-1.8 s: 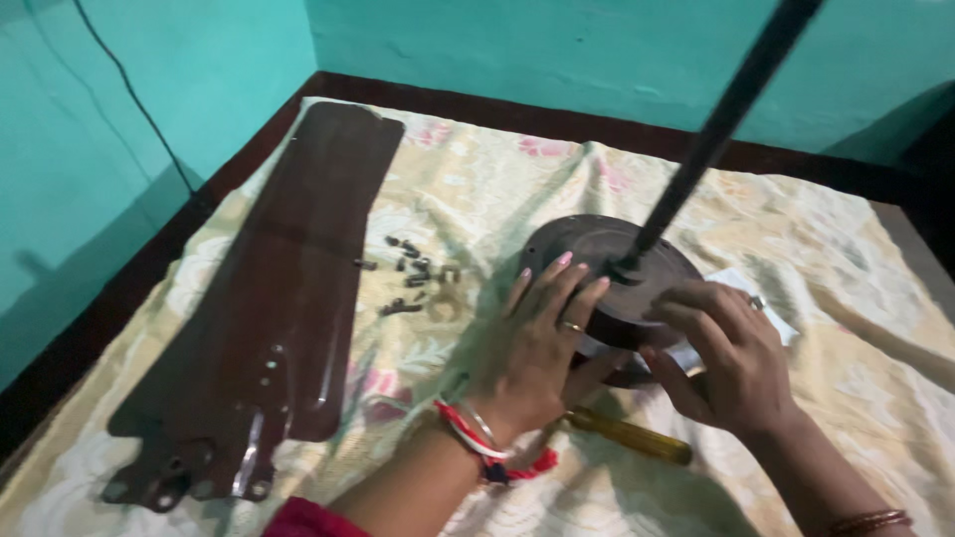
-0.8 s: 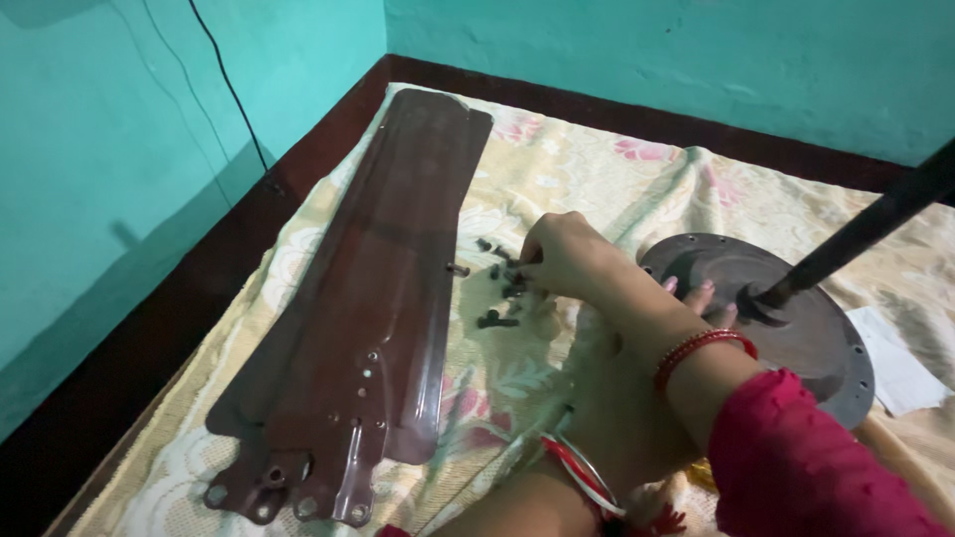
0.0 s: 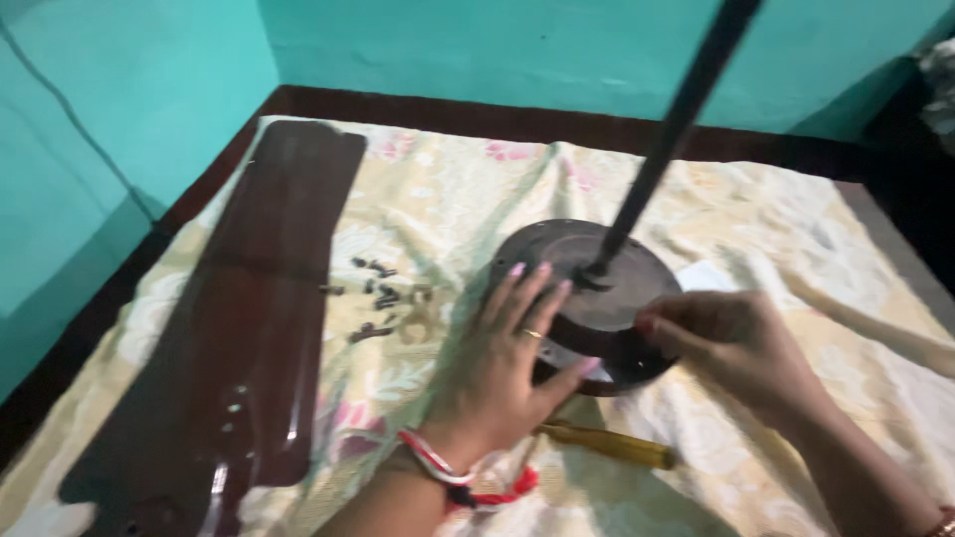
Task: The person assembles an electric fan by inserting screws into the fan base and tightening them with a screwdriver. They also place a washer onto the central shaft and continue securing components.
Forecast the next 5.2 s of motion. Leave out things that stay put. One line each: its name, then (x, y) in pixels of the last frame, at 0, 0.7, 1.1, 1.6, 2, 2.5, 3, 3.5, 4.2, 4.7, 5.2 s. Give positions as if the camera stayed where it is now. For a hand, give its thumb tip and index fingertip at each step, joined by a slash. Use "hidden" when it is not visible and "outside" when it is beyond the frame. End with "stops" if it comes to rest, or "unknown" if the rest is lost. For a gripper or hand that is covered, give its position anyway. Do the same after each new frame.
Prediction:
yellow-handled screwdriver: (589, 439) (589, 439) (589, 439) (589, 439) (589, 439) (589, 439) (589, 439) (589, 439) (589, 439) (579, 433) (605, 425)
small metal washer: (639, 321) (635, 362) (633, 365) stops
small dark screw: (385, 301) (385, 301) (385, 301) (385, 301) (385, 301) (389, 292) (388, 274) (622, 297) (690, 320) (682, 339) (689, 335)
left hand: (595, 368)/(561, 280) (592, 365)/(561, 281) (594, 364)/(562, 281) (590, 362)/(558, 279) (573, 361)/(558, 295) (569, 354)/(553, 285) (573, 352)/(555, 283) (539, 325)/(530, 274) (539, 327)/(534, 297) (610, 448)/(595, 413) (614, 458)/(620, 411)
right hand: (653, 330)/(644, 317) (640, 370)/(637, 363) (638, 375)/(635, 365) (665, 335)/(648, 335) (462, 310)/(454, 290) (406, 284)/(397, 281) (393, 283)/(385, 270) (636, 310)/(623, 286) (705, 326)/(694, 302) (678, 342)/(677, 333) (704, 356)/(685, 332)

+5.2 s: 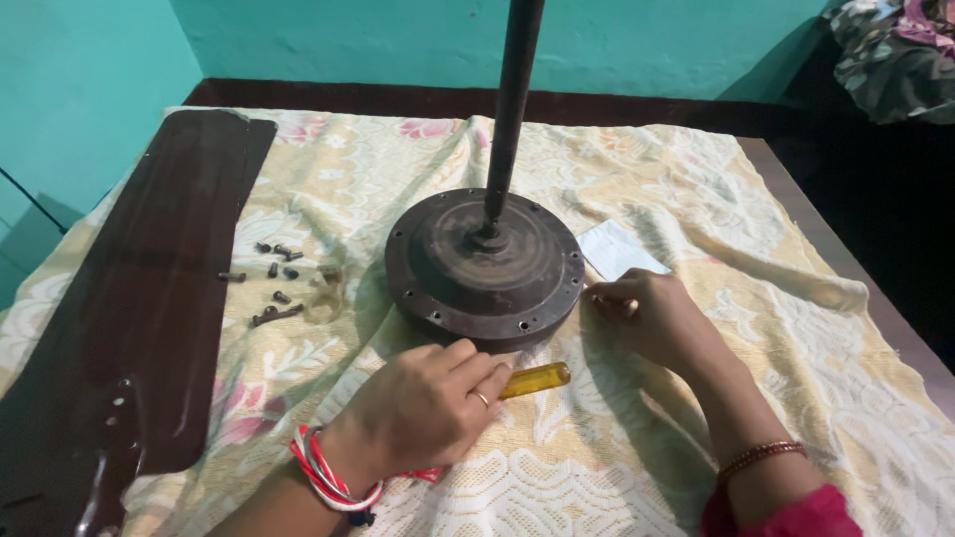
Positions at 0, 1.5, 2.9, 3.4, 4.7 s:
yellow-handled screwdriver: (504, 386) (431, 307) (545, 187) (552, 192) (563, 193)
small dark screw: (589, 294) (517, 321) (522, 329) hidden hidden
left hand: (498, 414)/(503, 369) (436, 319)/(431, 280) (569, 171)/(549, 152) (579, 173)/(558, 158) (585, 191)/(561, 35)
right hand: (605, 313)/(588, 292) (529, 330)/(527, 310) (528, 342)/(520, 316) (526, 337)/(527, 321) (533, 344)/(532, 323)

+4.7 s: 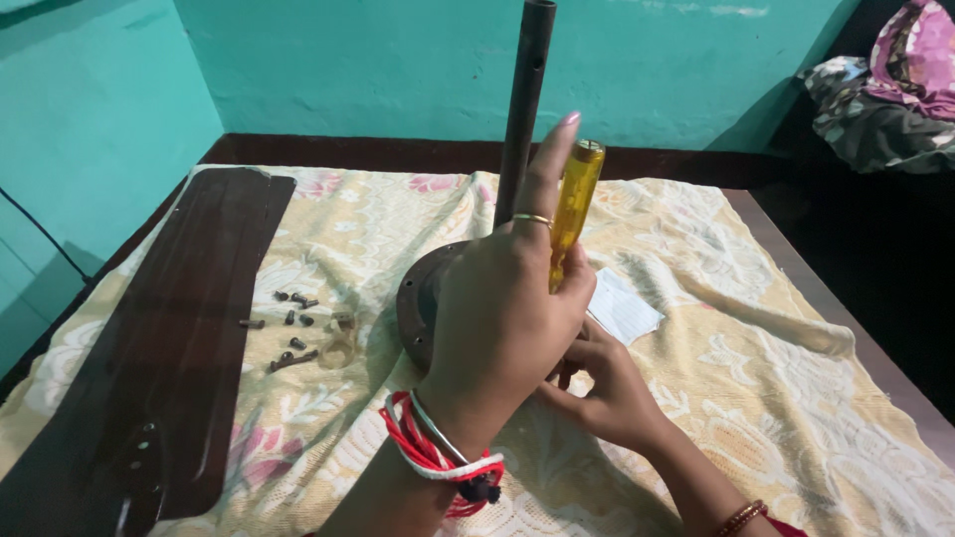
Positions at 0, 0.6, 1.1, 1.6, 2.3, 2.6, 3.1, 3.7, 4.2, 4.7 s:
yellow-handled screwdriver: (563, 248) (565, 245) (561, 239) (557, 238) (594, 254) stops
left hand: (582, 246)/(558, 122) (590, 243)/(569, 124) (591, 237)/(574, 126) (584, 235)/(570, 121) (624, 239)/(633, 121) (618, 231)/(613, 118) (626, 230)/(623, 113) (617, 242)/(615, 119) (615, 250)/(626, 119) (604, 251)/(611, 106)

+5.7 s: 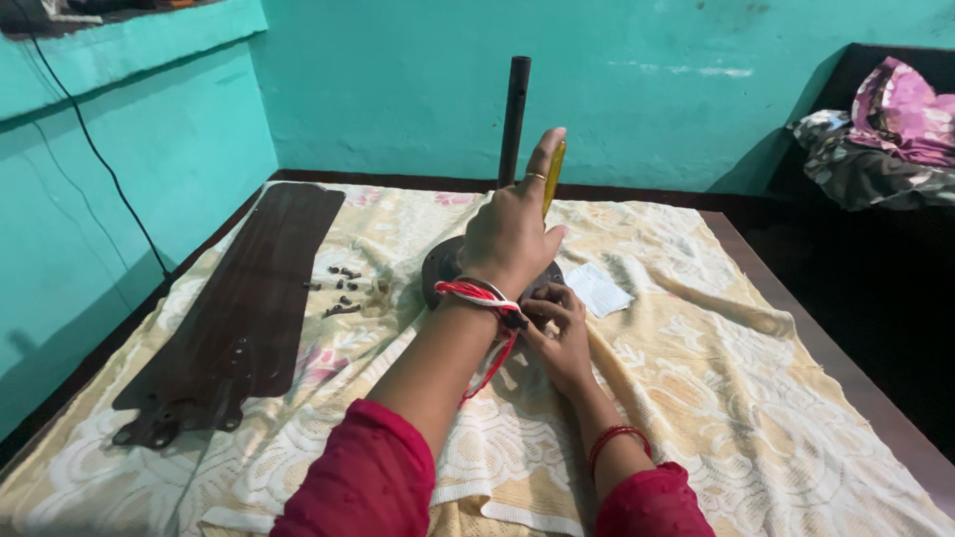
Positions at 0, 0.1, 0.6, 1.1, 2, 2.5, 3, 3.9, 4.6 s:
left hand: (550, 226)/(548, 122) (554, 225)/(553, 122) (560, 219)/(568, 123) (542, 215)/(556, 122) (545, 223)/(557, 126) (544, 221)/(553, 121) (548, 221)/(559, 122) (556, 225)/(567, 123) (553, 221)/(556, 128)

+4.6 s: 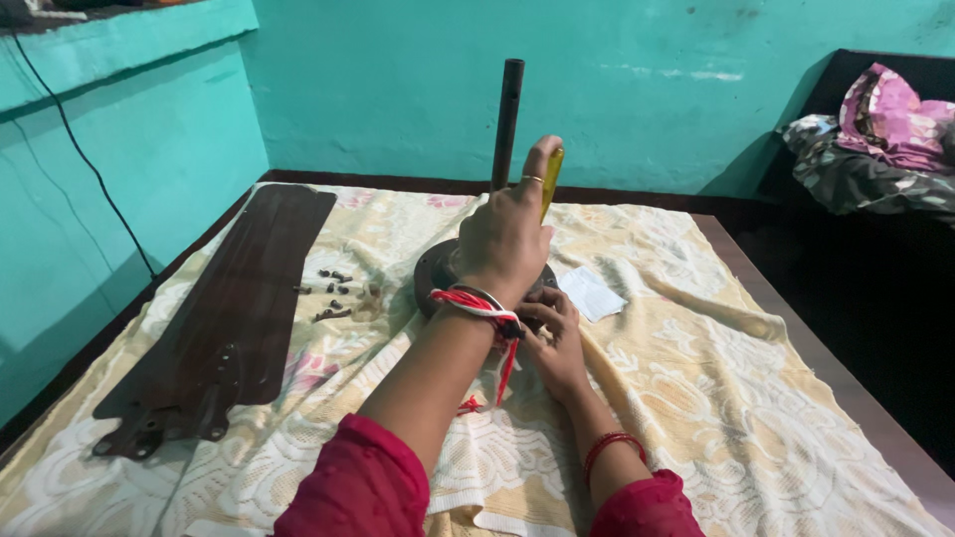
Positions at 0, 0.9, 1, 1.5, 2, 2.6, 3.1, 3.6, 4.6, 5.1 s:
yellow-handled screwdriver: (542, 216) (545, 217) (539, 218) (523, 212) (519, 210) (521, 219) stops
left hand: (546, 227)/(549, 135) (549, 233)/(563, 134) (544, 232)/(557, 134) (540, 219)/(539, 132) (536, 223)/(533, 128) stops

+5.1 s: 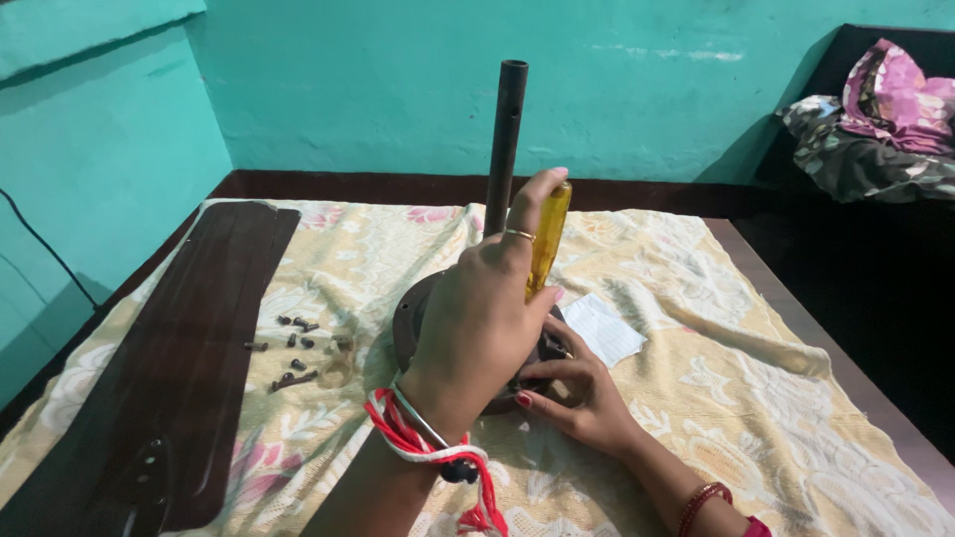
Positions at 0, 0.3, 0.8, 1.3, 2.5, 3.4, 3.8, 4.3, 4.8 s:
yellow-handled screwdriver: (536, 286) (538, 287) (541, 288) (545, 289) (548, 288) (554, 288) (560, 295) (536, 287) (547, 293)
left hand: (563, 285)/(553, 160) (562, 288)/(551, 163) (568, 286)/(553, 161) (579, 291)/(559, 165) (576, 295)/(576, 169) (575, 300)/(584, 176) (581, 300)/(596, 180) (563, 290)/(560, 169) (568, 295)/(579, 163)

